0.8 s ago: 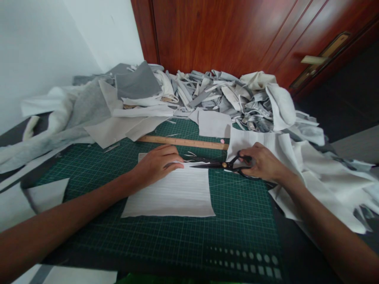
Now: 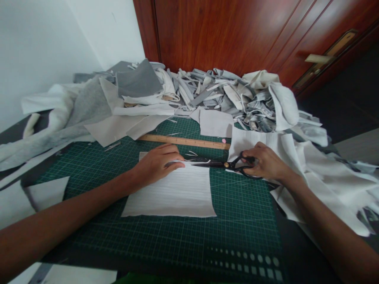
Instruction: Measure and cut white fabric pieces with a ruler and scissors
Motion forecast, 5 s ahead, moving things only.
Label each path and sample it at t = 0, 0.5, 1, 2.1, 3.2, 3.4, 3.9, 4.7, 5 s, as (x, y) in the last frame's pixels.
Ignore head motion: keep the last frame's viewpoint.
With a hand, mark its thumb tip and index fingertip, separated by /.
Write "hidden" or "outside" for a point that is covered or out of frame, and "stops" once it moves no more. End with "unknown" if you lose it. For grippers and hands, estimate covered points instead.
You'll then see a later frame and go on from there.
black tailor scissors: (226, 165) (227, 165) (226, 164) (227, 164) (223, 164) (221, 165) (219, 164) (218, 165) (219, 161)
right hand: (242, 168)/(248, 165) (241, 168)/(249, 166) (241, 167)/(249, 167) (243, 164)/(250, 166) (239, 166)/(245, 166) (237, 167)/(243, 166) (235, 166)/(243, 167) stops

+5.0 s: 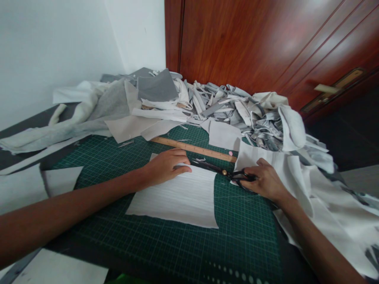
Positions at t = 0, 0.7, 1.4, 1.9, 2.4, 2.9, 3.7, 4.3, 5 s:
black tailor scissors: (224, 172) (236, 158) (233, 158) (234, 161) (235, 162) (261, 148) (289, 155) (305, 147) (301, 145)
white striped fabric rectangle: (176, 193) (178, 190) (178, 190) (178, 190) (178, 192) (176, 191) (177, 191) (193, 178) (193, 178)
left hand: (192, 168)/(188, 170) (187, 156)/(175, 174) (180, 154)/(175, 172) (185, 155)/(178, 164) (187, 159)/(176, 168) (187, 166)/(188, 164) (186, 165)/(188, 163) (195, 158)/(199, 156) (231, 153)/(230, 154)
right hand: (239, 178)/(250, 183) (239, 169)/(250, 180) (239, 171)/(247, 179) (239, 171)/(249, 180) (239, 171)/(248, 180) (258, 163)/(259, 177) (280, 149)/(281, 163) (281, 158)/(272, 162) (277, 155)/(271, 158)

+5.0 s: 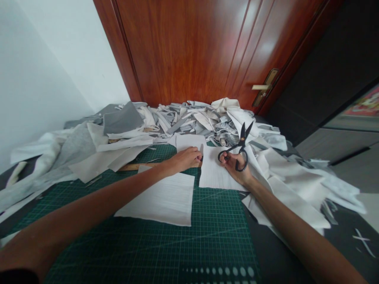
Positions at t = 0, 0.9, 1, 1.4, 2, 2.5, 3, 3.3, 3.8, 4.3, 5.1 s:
white striped fabric rectangle: (161, 197) (161, 197) (161, 197) (161, 197) (161, 197) (161, 197) (161, 197) (161, 197) (161, 197) (161, 197) (163, 208)
wooden ruler: (161, 165) (161, 165) (161, 165) (161, 165) (163, 166) (155, 157) (156, 164) (150, 156) (163, 175) (162, 176) (155, 184)
small round pink chalk: hidden (191, 154) (185, 155) (162, 168) (121, 191) (121, 191) (121, 191) hidden hidden hidden hidden
left hand: (200, 161)/(200, 162) (190, 158)/(190, 159) (185, 157)/(184, 158) (120, 188)/(124, 189) (140, 167)/(145, 166) (133, 157)/(134, 160) (140, 168)/(144, 166) (138, 159)/(142, 160) (155, 168)/(154, 173) (143, 171)/(141, 178) (151, 185)/(151, 184)

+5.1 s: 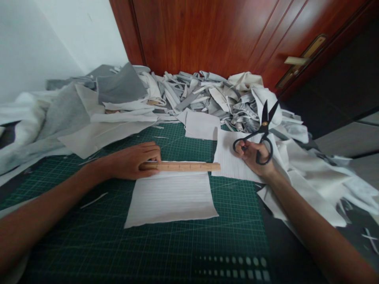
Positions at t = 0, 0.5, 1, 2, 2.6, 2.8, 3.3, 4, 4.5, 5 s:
black tailor scissors: (265, 125) (264, 126) (266, 125) (265, 124) (255, 128) (249, 129) (210, 160) (213, 153) stops
left hand: (157, 167)/(156, 166) (158, 167)/(153, 166) (175, 171)/(183, 171) (167, 155)/(167, 155) (172, 173)/(173, 171) (173, 172)/(174, 170) (174, 171)/(174, 168) (170, 173)/(169, 170) stops
right hand: (250, 141)/(243, 148) (251, 140)/(243, 147) (249, 141)/(243, 147) (249, 142)/(242, 150) (237, 150)/(233, 156) (232, 150)/(233, 157) (223, 166)/(224, 158) (224, 161)/(227, 152) (231, 153)/(234, 146) (231, 153)/(233, 147)

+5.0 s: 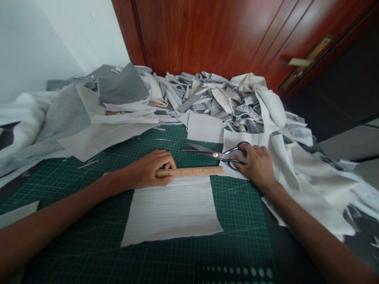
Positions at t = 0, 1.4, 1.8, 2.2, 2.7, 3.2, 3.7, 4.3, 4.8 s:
black tailor scissors: (216, 155) (223, 147) (219, 158) (223, 161) (210, 174) (209, 174) (208, 176) (208, 177) (207, 179)
white striped fabric rectangle: (172, 205) (172, 205) (169, 216) (163, 210) (161, 217) (160, 219) stops
wooden ruler: (164, 174) (158, 156) stops
left hand: (170, 177)/(171, 173) (163, 159)/(168, 155) (182, 183)/(181, 181) (175, 176)/(181, 175) (181, 178)/(188, 178) (180, 182)/(188, 182) (180, 185)/(185, 186) (180, 185)/(188, 183) (179, 186)/(188, 185)
right hand: (234, 156)/(237, 150) (233, 159)/(236, 151) (232, 165)/(235, 155) (229, 173)/(229, 157) (224, 179)/(224, 165) (223, 177)/(225, 164) (222, 177)/(225, 165) (221, 177)/(226, 170) (221, 177)/(229, 175)

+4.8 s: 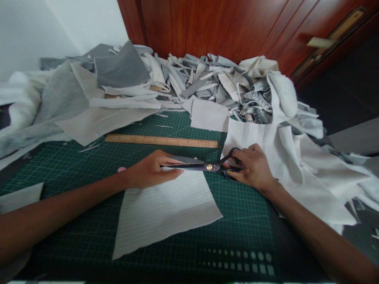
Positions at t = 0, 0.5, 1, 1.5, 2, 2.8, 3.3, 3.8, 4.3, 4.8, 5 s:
black tailor scissors: (210, 167) (211, 168) (210, 168) (210, 168) (211, 166) (210, 168) (210, 168) (210, 166) (217, 155) (212, 146) (214, 142)
white striped fabric rectangle: (163, 205) (163, 205) (163, 206) (163, 205) (163, 205) (162, 205) (162, 206) (164, 205) (165, 206) (168, 210) (170, 221)
left hand: (181, 173)/(190, 172) (181, 173)/(187, 174) (182, 173)/(188, 174) (180, 172)/(188, 174) (183, 173)/(189, 175) (179, 174)/(190, 173) (180, 174)/(190, 175) (182, 169)/(187, 175) (186, 173)/(194, 166) (179, 174)/(178, 174) (185, 183)/(182, 189)
right hand: (224, 166)/(233, 164) (225, 166)/(233, 163) (225, 165)/(233, 164) (225, 165)/(234, 165) (226, 165)/(234, 163) (226, 165)/(234, 165) (226, 164)/(235, 167) (227, 165)/(234, 165) (231, 162)/(234, 159) (226, 158)/(232, 151) (226, 157)/(232, 148)

